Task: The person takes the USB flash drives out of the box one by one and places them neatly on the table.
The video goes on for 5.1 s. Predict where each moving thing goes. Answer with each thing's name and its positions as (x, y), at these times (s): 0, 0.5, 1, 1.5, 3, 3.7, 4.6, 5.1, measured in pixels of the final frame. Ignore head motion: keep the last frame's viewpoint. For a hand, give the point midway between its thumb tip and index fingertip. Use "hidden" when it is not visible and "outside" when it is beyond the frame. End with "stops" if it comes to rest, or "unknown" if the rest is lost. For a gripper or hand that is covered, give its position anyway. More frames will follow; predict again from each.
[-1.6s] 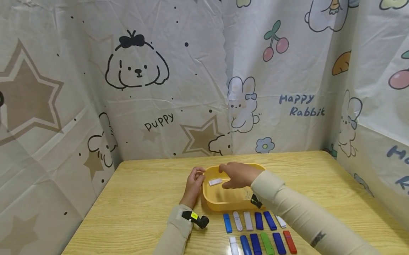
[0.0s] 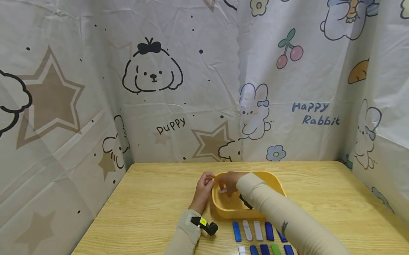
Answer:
white USB flash drive: (223, 191) (226, 195) (226, 196) (234, 192) (311, 231) (319, 249) stops
right hand: (221, 190) (225, 191) (227, 192) (233, 190) (297, 226) (308, 244) stops

